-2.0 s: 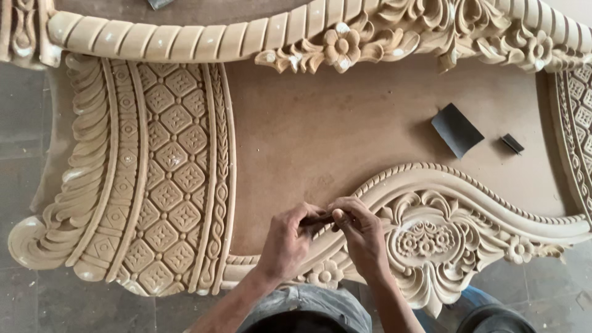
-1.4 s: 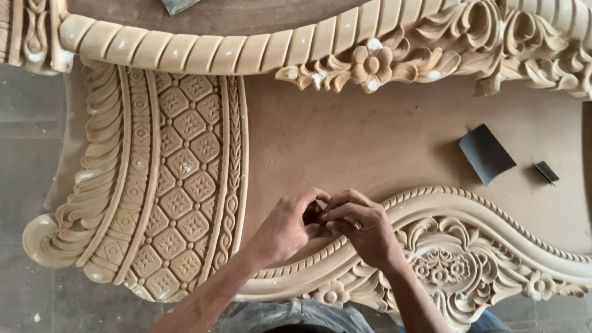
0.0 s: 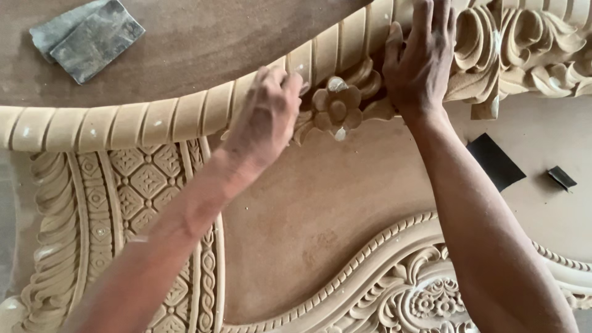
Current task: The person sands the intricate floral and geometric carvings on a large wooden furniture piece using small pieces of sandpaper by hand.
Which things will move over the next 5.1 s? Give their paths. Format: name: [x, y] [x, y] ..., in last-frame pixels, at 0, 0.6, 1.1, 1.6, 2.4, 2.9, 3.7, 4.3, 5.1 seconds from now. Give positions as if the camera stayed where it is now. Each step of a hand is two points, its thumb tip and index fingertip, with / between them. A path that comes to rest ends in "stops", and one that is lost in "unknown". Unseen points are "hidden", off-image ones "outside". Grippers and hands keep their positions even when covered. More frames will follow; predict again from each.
folded reddish-brown sandpaper piece: [303, 90] hidden hidden hidden [295, 99] [297, 97] [290, 90] [303, 96] [265, 107]
left hand: [290, 91]/[294, 91] [288, 88]/[297, 77] [295, 89]/[303, 79] [307, 82]/[319, 72] [301, 103]/[297, 102] [302, 102]/[297, 108] [293, 86]/[288, 93] [306, 101]/[300, 99] [278, 102]/[272, 97]
right hand: [399, 28]/outside [405, 30]/outside [406, 31]/outside [393, 36]/[407, 11] [396, 36]/[410, 11] [398, 33]/outside [395, 30]/outside [393, 25]/[409, 4] [400, 30]/outside

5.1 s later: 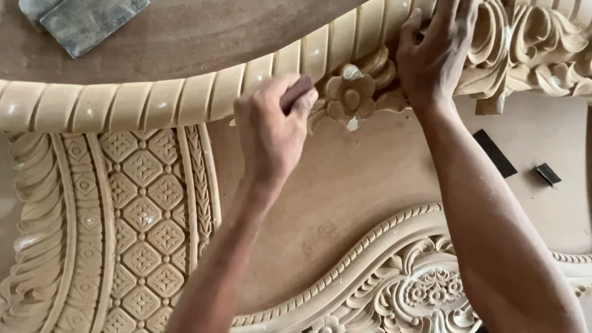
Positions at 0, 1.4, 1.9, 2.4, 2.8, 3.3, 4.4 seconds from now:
folded reddish-brown sandpaper piece: [297, 93] [381, 44] hidden hidden hidden [365, 72] [389, 51]
left hand: [310, 88]/[305, 84] [381, 46]/[384, 35] [369, 44]/[385, 41] [352, 54]/[367, 45] [349, 48]/[361, 42] [361, 38]/[342, 39] [342, 39]/[338, 27]
right hand: [426, 22]/outside [433, 18]/outside [427, 17]/outside [454, 22]/[473, 1] [458, 25]/outside [433, 78]/[421, 63] [379, 59]/[386, 44]

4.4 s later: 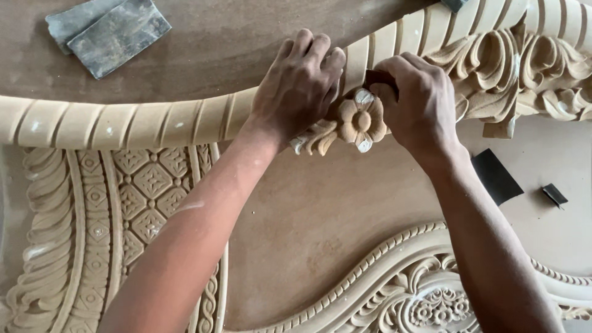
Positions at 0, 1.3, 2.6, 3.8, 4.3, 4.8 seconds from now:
folded reddish-brown sandpaper piece: [380, 80] [402, 106] [396, 112] hidden [407, 71] [405, 67]
left hand: [336, 68]/[332, 56] [327, 69]/[321, 61] [311, 62]/[313, 50] [302, 60]/[301, 58] [305, 65]/[313, 48] [304, 59]/[305, 54]
right hand: [371, 86]/[378, 73] [386, 107]/[401, 102] [390, 108]/[390, 107] [392, 69]/[398, 68] [393, 73]/[395, 68] [393, 62]/[404, 53]

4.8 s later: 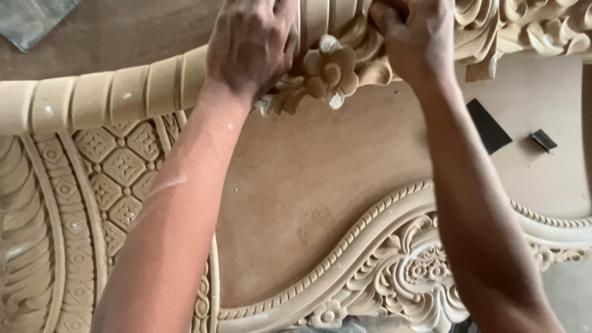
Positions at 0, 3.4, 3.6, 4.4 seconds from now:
folded reddish-brown sandpaper piece: [398, 10] hidden hidden [392, 35]
right hand: [383, 5]/outside [397, 47]/[396, 43] [389, 42]/[387, 41] [375, 48]/[374, 41]

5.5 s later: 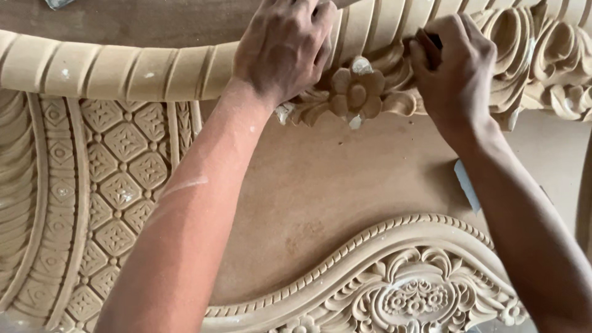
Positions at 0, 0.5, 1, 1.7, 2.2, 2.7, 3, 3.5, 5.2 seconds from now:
folded reddish-brown sandpaper piece: [430, 46] [440, 60] [466, 69] [436, 49] [450, 66] hidden hidden hidden hidden
left hand: [325, 29]/[322, 17] [324, 23]/[318, 20] [323, 21]/[320, 19] [326, 26]/[321, 21] [317, 19]/[315, 20] [312, 25]/[312, 22] [315, 24]/[312, 23] [309, 25]/[307, 25] unknown
right hand: [420, 48]/[434, 49] [423, 57]/[433, 59] [451, 65]/[459, 67] [435, 43]/[457, 45] [437, 66]/[444, 64] [467, 59]/[461, 61] [475, 52]/[462, 56] [479, 51]/[474, 49] [442, 58]/[449, 54]

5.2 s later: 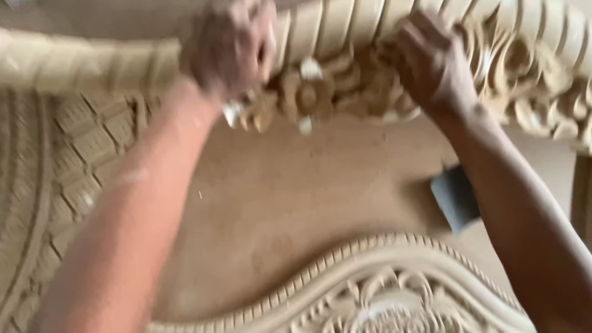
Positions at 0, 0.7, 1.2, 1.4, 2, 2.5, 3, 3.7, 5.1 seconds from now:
folded reddish-brown sandpaper piece: hidden [404, 48] [452, 28] [409, 32] [426, 55] [424, 54] [437, 52] [416, 70] hidden
right hand: [392, 54]/[399, 49] [386, 41]/[397, 42] [424, 27]/[426, 38] [393, 36]/[407, 38] [414, 45]/[428, 51] [415, 59]/[429, 62] [425, 54]/[435, 53] [421, 56]/[432, 56] [426, 42]/[444, 43]

